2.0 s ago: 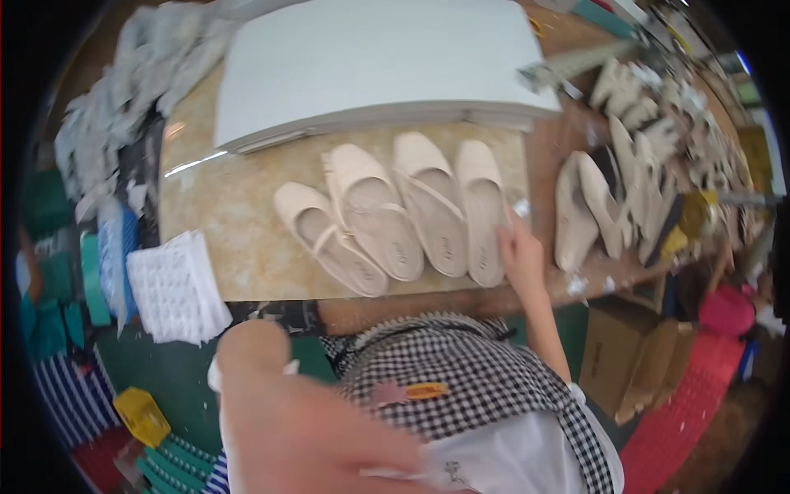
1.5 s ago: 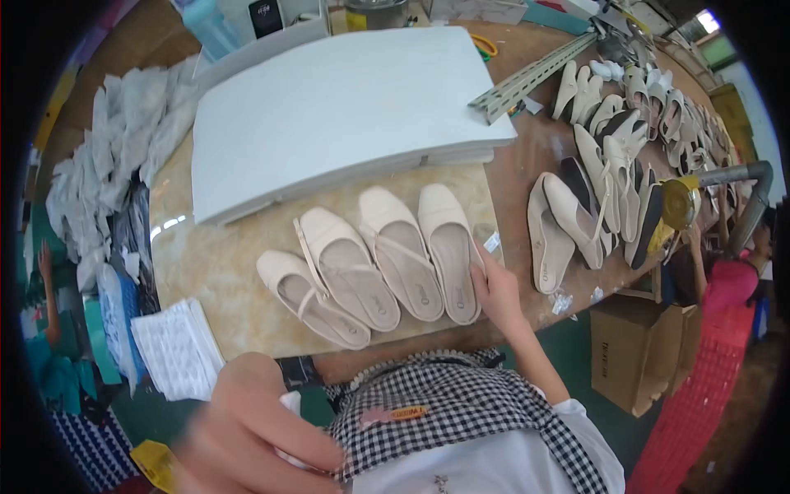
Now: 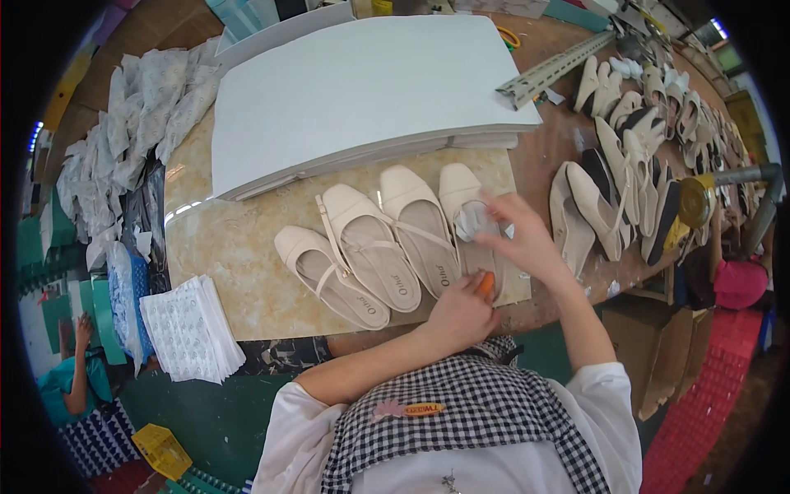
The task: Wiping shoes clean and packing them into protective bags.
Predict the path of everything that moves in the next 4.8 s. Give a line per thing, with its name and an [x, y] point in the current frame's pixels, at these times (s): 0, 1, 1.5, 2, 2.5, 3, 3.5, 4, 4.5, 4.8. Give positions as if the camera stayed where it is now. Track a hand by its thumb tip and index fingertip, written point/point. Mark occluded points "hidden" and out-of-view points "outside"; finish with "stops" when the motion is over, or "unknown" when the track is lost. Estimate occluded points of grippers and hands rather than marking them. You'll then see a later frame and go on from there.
cream mule shoe: [372, 247] [372, 247] [372, 247] [372, 247] [372, 247] [372, 247] [378, 238] [373, 237] [328, 235] [328, 235]
cream mule shoe: [420, 228] [420, 228] [413, 232] [374, 235] stops
white tissue paper: hidden [455, 269] [418, 215] hidden hidden hidden hidden hidden hidden [410, 204]
white tissue paper: hidden hidden hidden hidden [453, 214] [384, 216] [365, 227] [351, 227] [347, 224] [344, 221]
left hand: [494, 313]/[489, 288] [425, 245]/[420, 225] [469, 312]/[449, 277] [454, 215]/[428, 209] [482, 247]/[476, 237] [354, 241]/[362, 225] [438, 306]/[425, 285] [435, 310]/[423, 288] [413, 192]/[390, 193] [379, 102]/[369, 94]
right hand: [472, 236]/[472, 198] [474, 273]/[479, 205] [427, 234]/[415, 214] [434, 201]/[430, 169] [511, 209]/[476, 201] [400, 225]/[394, 177] [377, 230]/[365, 210] [386, 239]/[373, 202] [395, 207]/[386, 180] [466, 252]/[471, 205]

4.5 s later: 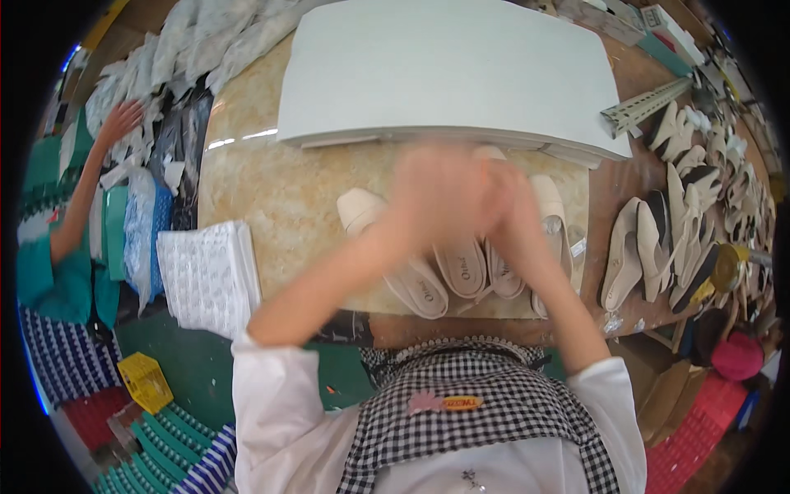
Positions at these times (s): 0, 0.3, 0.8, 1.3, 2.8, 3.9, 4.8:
cream mule shoe: [397, 262] [397, 262] [397, 262] [375, 237] [357, 255] [224, 188] [224, 188]
cream mule shoe: [552, 237] [552, 237] [552, 237] [552, 237] [552, 237] [277, 139] [292, 145]
white tissue paper: hidden [439, 70] [440, 284] [406, 252] [364, 234] hidden hidden
cream mule shoe: [649, 249] [649, 249] [649, 249] [649, 249] [649, 249] [649, 249] [422, 237]
left hand: [499, 191]/[473, 185] [480, 86]/[468, 73] [414, 258]/[402, 235] [446, 308]/[425, 291] [420, 289]/[387, 271] [258, 189]/[246, 167] [392, 250]/[382, 226]
right hand: [474, 200]/[472, 170] [536, 264]/[553, 218] [479, 301]/[476, 226] [409, 245]/[402, 222] [450, 240]/[450, 203] [683, 261]/[695, 251] [615, 282]/[621, 267]

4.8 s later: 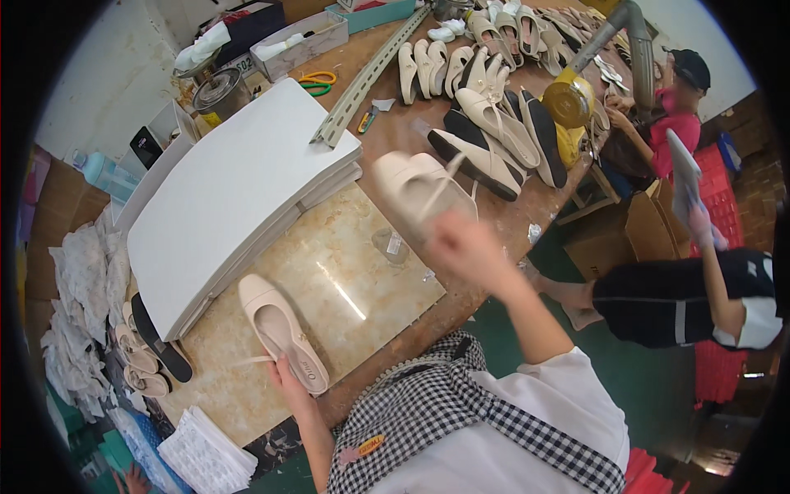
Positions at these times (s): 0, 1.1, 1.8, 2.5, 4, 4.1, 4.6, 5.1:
cream mule shoe: [407, 198] [296, 294] [266, 311] stops
cream mule shoe: [442, 195] [344, 276] [301, 294] [301, 294] [301, 294] [301, 294] [319, 278] [306, 271]
cream mule shoe: [499, 126] [476, 155] [379, 254] [382, 250] [354, 244] stops
white tissue paper: hidden hidden [264, 213] [436, 235] [348, 240] stops
white tissue paper: hidden hidden hidden hidden [364, 306] [364, 253] [332, 268] [323, 269]
left hand: [281, 355]/[269, 343] [386, 324]/[383, 296] [295, 243]/[286, 239] [431, 312]/[422, 291] [330, 276]/[315, 253] [341, 271]/[322, 248] [421, 326]/[389, 302] [362, 278]/[345, 270]
right hand: [445, 237]/[440, 221] [486, 178]/[487, 165] [410, 267]/[403, 225] [436, 247]/[424, 224] [370, 297]/[355, 243] [369, 276]/[357, 238] [337, 272]/[317, 253] [340, 246]/[328, 221]

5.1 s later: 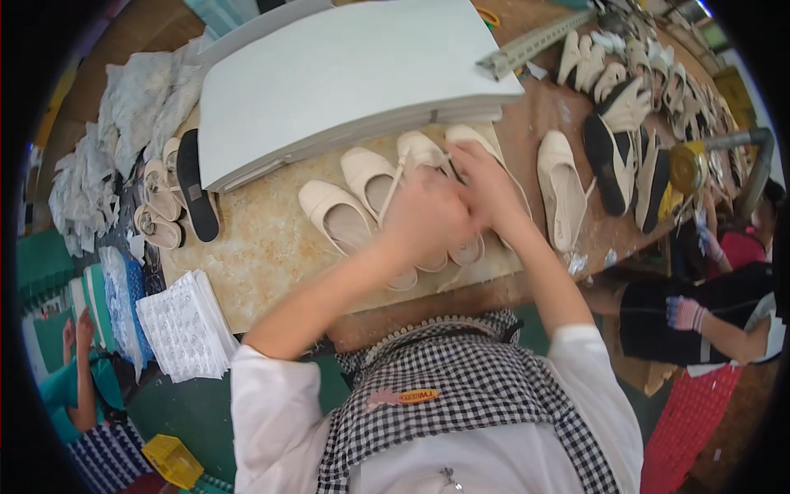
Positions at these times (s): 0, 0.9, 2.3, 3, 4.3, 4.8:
cream mule shoe: [346, 228] [346, 228] [346, 228] [346, 228] [324, 225] [178, 212]
cream mule shoe: [377, 191] [377, 191] [377, 191] [377, 191] [377, 191] [191, 212]
cream mule shoe: [428, 173] [428, 173] [428, 173] [428, 173] [417, 200] [235, 182]
cream mule shoe: [481, 167] [481, 167] [481, 167] [481, 167] [464, 162] [281, 154]
white tissue paper: [476, 172] [476, 172] [476, 172] [476, 172] [476, 172] [254, 165]
white tissue paper: hidden [406, 244] [362, 191] [362, 191] [362, 191] [211, 182]
white tissue paper: hidden hidden hidden [371, 253] [320, 217] [185, 202]
left hand: [456, 217]/[441, 201] [377, 201]/[359, 172] [363, 106]/[357, 76] [357, 263]/[341, 232] [388, 251]/[357, 233] [200, 260]/[183, 248]
right hand: [448, 175]/[448, 146] [409, 252]/[409, 184] [491, 209]/[502, 158] [386, 278]/[364, 226] [427, 204]/[432, 177] [271, 245]/[261, 206]

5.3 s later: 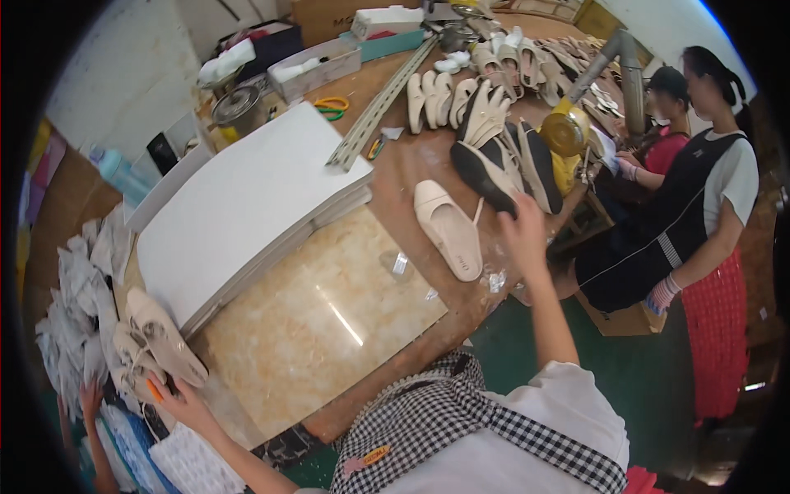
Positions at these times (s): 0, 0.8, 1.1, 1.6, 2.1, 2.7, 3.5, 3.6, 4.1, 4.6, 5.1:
cream mule shoe: [138, 361] [141, 382] stops
cream mule shoe: [485, 177] [495, 185] [311, 302] [276, 363] [252, 384] [278, 353] stops
cream mule shoe: hidden [536, 181] [353, 294] [302, 377] [257, 392] stops
cream mule shoe: hidden [564, 195] [374, 285] [325, 323] stops
cream mule shoe: hidden hidden [483, 185] [477, 177] [404, 239] [380, 270] [372, 274] [366, 276] [328, 263] [360, 278] [357, 279]
white tissue paper: hidden hidden hidden hidden hidden hidden hidden [226, 220] [390, 335] [396, 299] [358, 277]
left hand: [172, 374]/[150, 369] [402, 306]/[400, 277] [315, 330]/[301, 321] [268, 385]/[265, 400] [255, 410]/[280, 419] [187, 370]/[180, 375] [183, 245]/[158, 231] [222, 218]/[200, 199] [384, 338]/[380, 333] [429, 331]/[413, 310] [438, 338]/[415, 312]
right hand: [500, 214]/[511, 189] [518, 236]/[511, 226] [365, 304]/[359, 293] [489, 196]/[494, 188] [411, 267]/[403, 251] [390, 312]/[375, 282] [379, 315]/[365, 287] [382, 317]/[367, 289] [395, 319]/[378, 292] [404, 289]/[389, 266] [366, 286]/[355, 262]

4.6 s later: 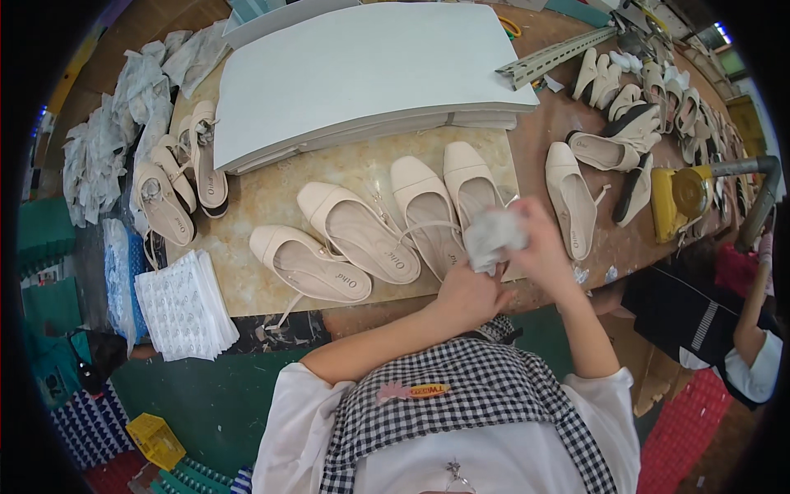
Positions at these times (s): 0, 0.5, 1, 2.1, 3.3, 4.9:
cream mule shoe: [428, 216] [428, 216] [428, 216] [429, 211] [432, 185] [432, 185]
white tissue paper: [494, 238] [470, 196] [480, 181] stops
white tissue paper: hidden hidden hidden [447, 257] hidden [435, 207]
white tissue paper: hidden hidden hidden hidden [464, 227] [340, 217]
left hand: [505, 287]/[500, 258] [507, 298]/[500, 261] [428, 125]/[418, 105] [485, 304]/[463, 267] [502, 340]/[498, 330] [422, 204]/[403, 144]
right hand: [508, 234]/[505, 204] [473, 209]/[474, 180] [502, 210]/[507, 179] [462, 235]/[444, 203] [511, 215]/[492, 197] [483, 97]/[464, 82]

